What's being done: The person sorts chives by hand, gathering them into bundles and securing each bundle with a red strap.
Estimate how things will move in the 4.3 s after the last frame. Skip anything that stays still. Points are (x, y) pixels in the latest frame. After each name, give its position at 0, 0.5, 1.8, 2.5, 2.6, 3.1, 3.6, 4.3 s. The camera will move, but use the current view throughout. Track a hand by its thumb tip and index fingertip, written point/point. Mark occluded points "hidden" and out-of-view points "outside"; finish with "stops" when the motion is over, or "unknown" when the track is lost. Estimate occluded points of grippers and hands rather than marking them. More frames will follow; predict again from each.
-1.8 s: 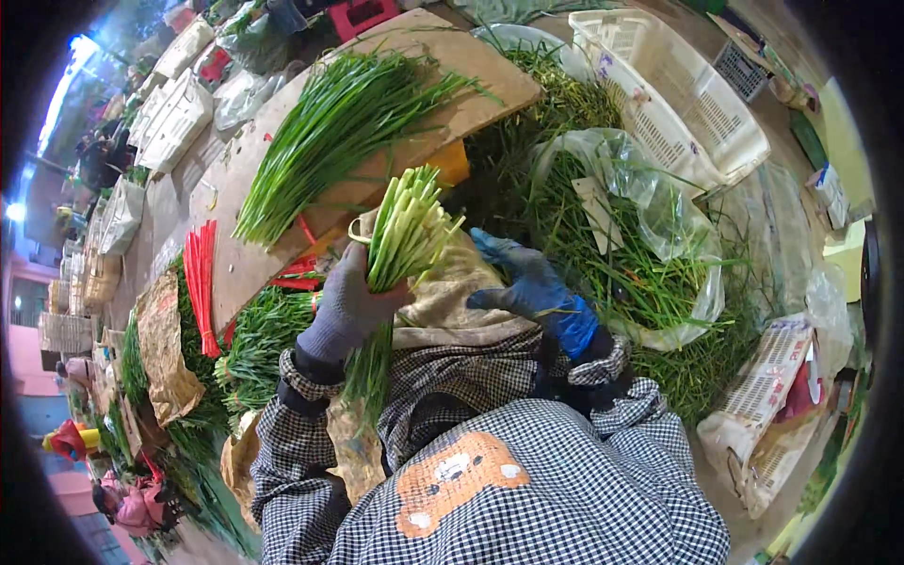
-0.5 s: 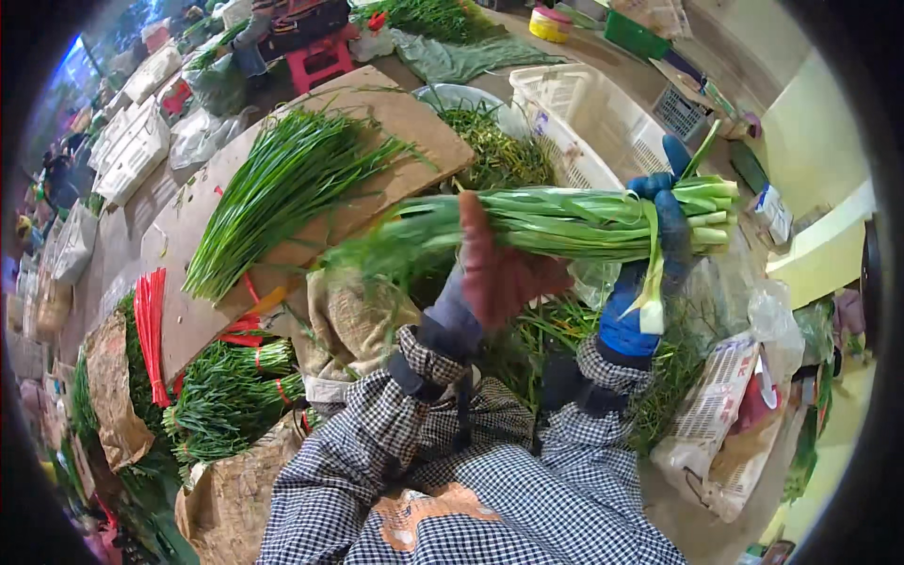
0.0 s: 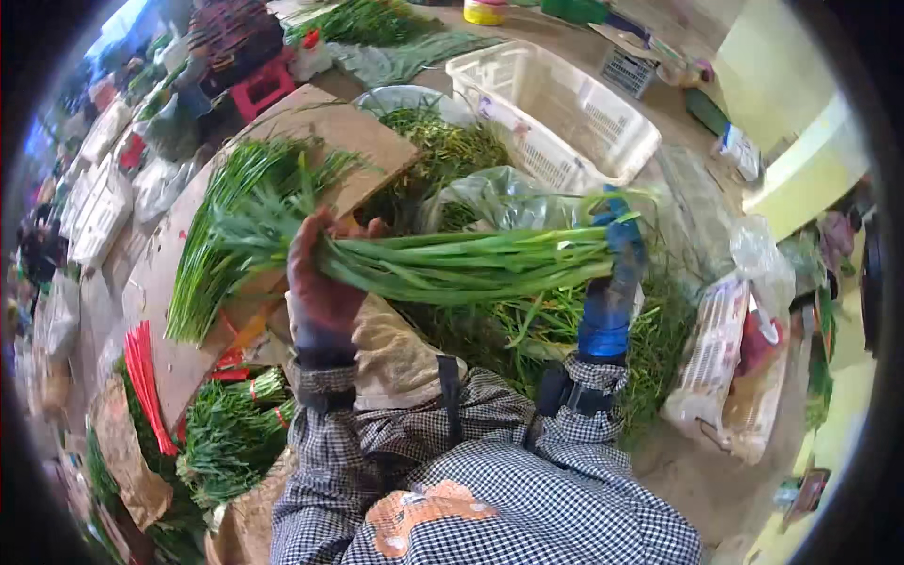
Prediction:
bunch of green chives: (438, 266) (374, 367) (321, 350) (316, 367) (308, 382) (291, 396) stops
left hand: (315, 223)/(334, 213) (276, 373)/(298, 367) (258, 403)/(248, 382) (255, 428)/(246, 409) (246, 437)/(236, 419) (231, 442)/(227, 420) (230, 444)/(232, 424) (230, 446)/(228, 428)
right hand: (608, 238)/(611, 212) (589, 252)/(570, 256) (462, 267)/(458, 260) (462, 270)/(463, 264) (491, 265)/(492, 255) (340, 320)/(344, 314) (466, 291)/(469, 276) (453, 281)/(453, 268)

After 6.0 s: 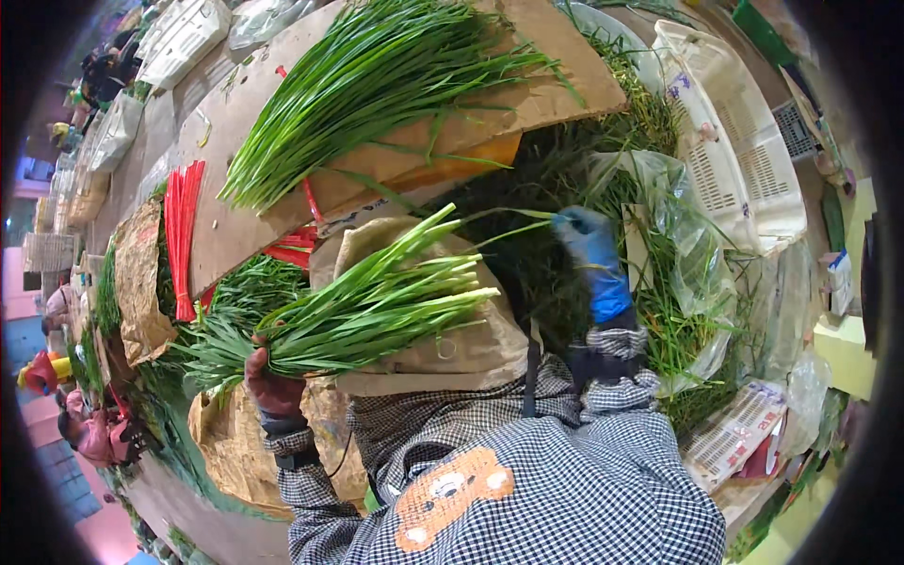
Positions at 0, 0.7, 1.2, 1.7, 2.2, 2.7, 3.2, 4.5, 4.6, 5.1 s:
bunch of green chives: (353, 314) (348, 312) (354, 315) (323, 294) (328, 285) (335, 283) (336, 285) (342, 288) stops
left hand: (258, 356)/(260, 330) (262, 355)/(264, 330) (257, 356)/(262, 328) (252, 364)/(253, 346) (270, 362)/(269, 345) (271, 359)/(271, 341) (275, 358)/(275, 339) (274, 352)/(275, 331) (273, 351)/(275, 330) (281, 349)/(284, 326)
right hand: (555, 220)/(557, 219) (490, 234)/(490, 227) (463, 273)/(450, 244) (474, 268)/(476, 241) (484, 234)/(488, 229) (466, 183)/(468, 175) (540, 259)/(548, 227) (437, 244)/(427, 213) (431, 246)/(422, 220) (466, 223)/(462, 223)

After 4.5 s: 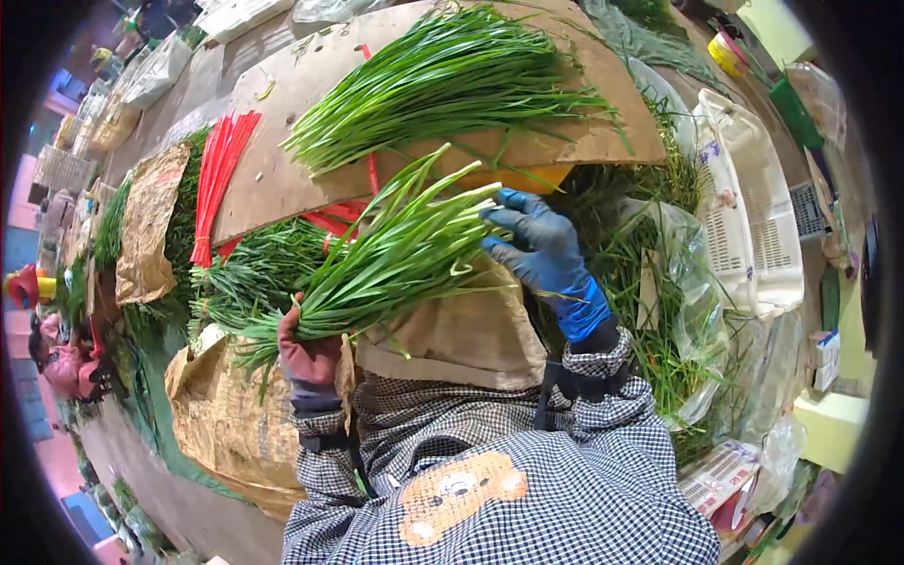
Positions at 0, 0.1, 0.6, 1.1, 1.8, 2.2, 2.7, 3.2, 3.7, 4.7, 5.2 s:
bunch of green chives: (379, 268) (379, 268) (387, 268) (391, 268) (382, 274) (384, 272) (386, 270) (349, 283) (346, 283) (374, 277) (387, 272)
left hand: (293, 315)/(299, 295) (293, 313)/(299, 293) (302, 313)/(310, 291) (300, 312)/(306, 291) (295, 326)/(303, 303) (299, 326)/(305, 306) (287, 335)/(290, 311) (265, 346)/(269, 324) (269, 351)/(271, 328) (306, 316)/(298, 306) (305, 314)/(302, 306)
right hand: (493, 242)/(493, 211) (486, 244)/(484, 218) (527, 228)/(521, 228) (594, 232)/(591, 222) (463, 220)/(466, 213) (482, 228)/(484, 214) (520, 233)/(526, 220) (630, 267)/(639, 258) (633, 257)/(636, 242) (493, 276)/(486, 267) (577, 264)/(570, 254)

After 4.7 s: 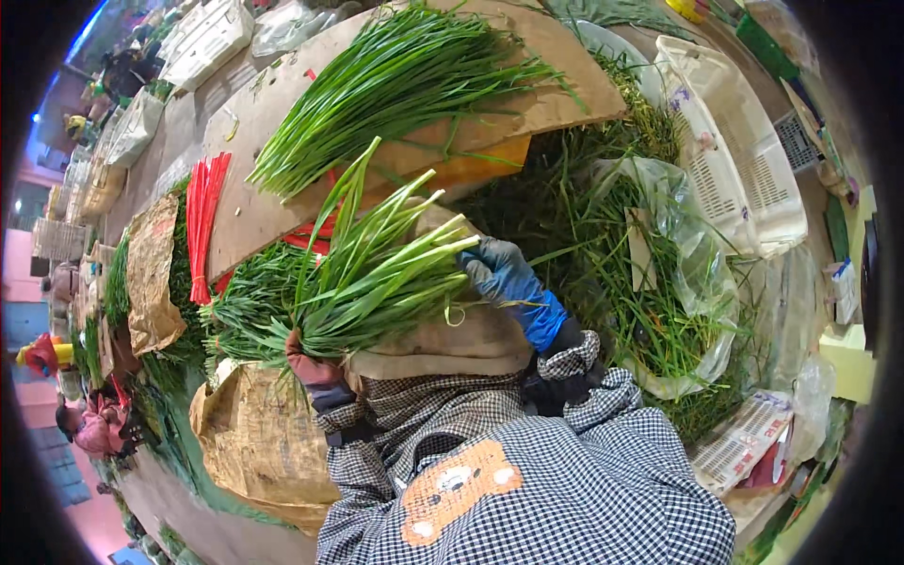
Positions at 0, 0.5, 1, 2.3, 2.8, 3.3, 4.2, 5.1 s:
left hand: (302, 334)/(294, 326) (300, 333)/(297, 326) (305, 336)/(296, 330) (291, 355)/(286, 343) (296, 354)/(290, 347) (299, 354)/(295, 341) (308, 348)/(308, 331) (307, 351)/(303, 329)
right hand: (463, 263)/(455, 256) (544, 235)/(535, 226) (590, 278)/(592, 260) (643, 178)/(638, 172) (456, 295)/(449, 268) (566, 244)/(570, 240) (433, 244)/(433, 238) (459, 276)/(460, 254)

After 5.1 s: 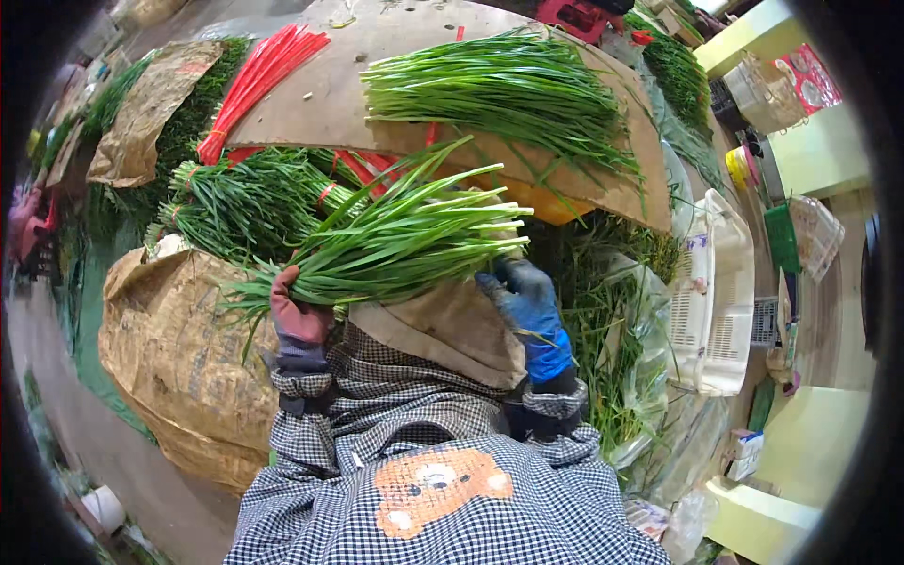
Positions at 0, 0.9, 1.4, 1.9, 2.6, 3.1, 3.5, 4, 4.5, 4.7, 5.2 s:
bunch of green chives: (384, 247) (379, 248) (386, 251) (384, 250) (381, 258) (374, 247) (372, 249) (363, 258) (363, 258) (368, 258) (300, 240)
left hand: (291, 275)/(297, 251) (283, 276)/(294, 257) (294, 277)/(306, 260) (289, 273)/(299, 255) (281, 275)/(293, 258) (284, 274)/(293, 260) (279, 274)/(293, 255) (280, 278)/(290, 253) (279, 277)/(287, 249) (274, 277)/(288, 254) (276, 239)/(297, 189)
right hand: (490, 285)/(499, 267) (513, 254)/(517, 253) (574, 272)/(578, 272) (488, 255)/(487, 237) (561, 280)/(558, 277) (541, 261)/(542, 250) (524, 211)/(525, 207) (491, 251)/(500, 233) (507, 265)/(517, 254) (582, 281)/(585, 268) (410, 269)/(445, 153)

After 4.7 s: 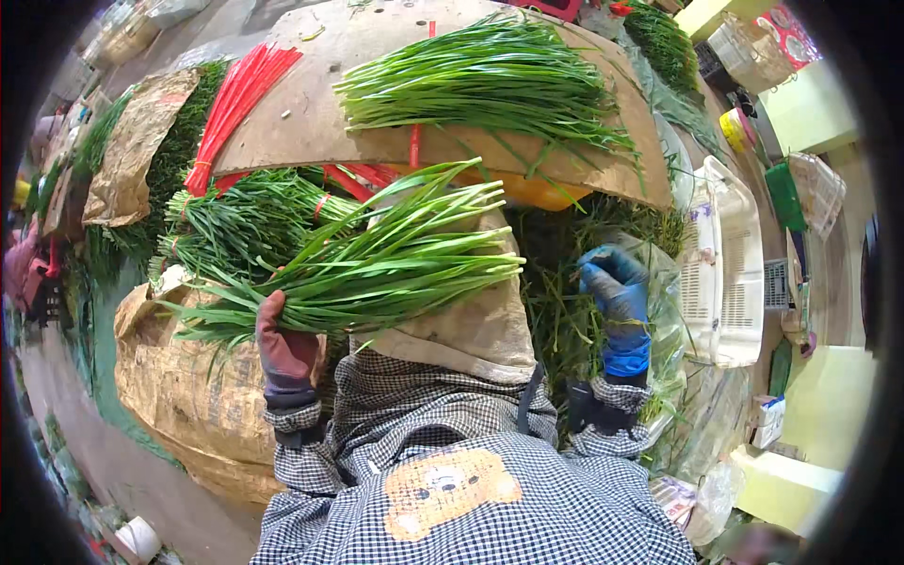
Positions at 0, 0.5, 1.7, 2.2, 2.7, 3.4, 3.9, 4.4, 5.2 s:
bunch of green chives: (364, 268) (284, 267) (651, 187) (532, 161) (521, 171) (524, 176) (520, 184) (519, 178) (563, 140)
left hand: (274, 299)/(285, 275) (260, 270)/(275, 217) (523, 283)/(516, 173) (523, 277)/(529, 275) (511, 283)/(512, 279) (485, 286)/(500, 287) (486, 291)/(492, 285) (479, 293)/(474, 276) (488, 240)/(489, 221)
right hand: (583, 269)/(586, 255) (398, 281)/(418, 158) (677, 171)/(646, 139) (586, 200)/(591, 183) (510, 256)/(512, 235) (549, 265)/(546, 271) (520, 268)/(521, 253) (531, 285)/(532, 268) (490, 291)/(488, 267)

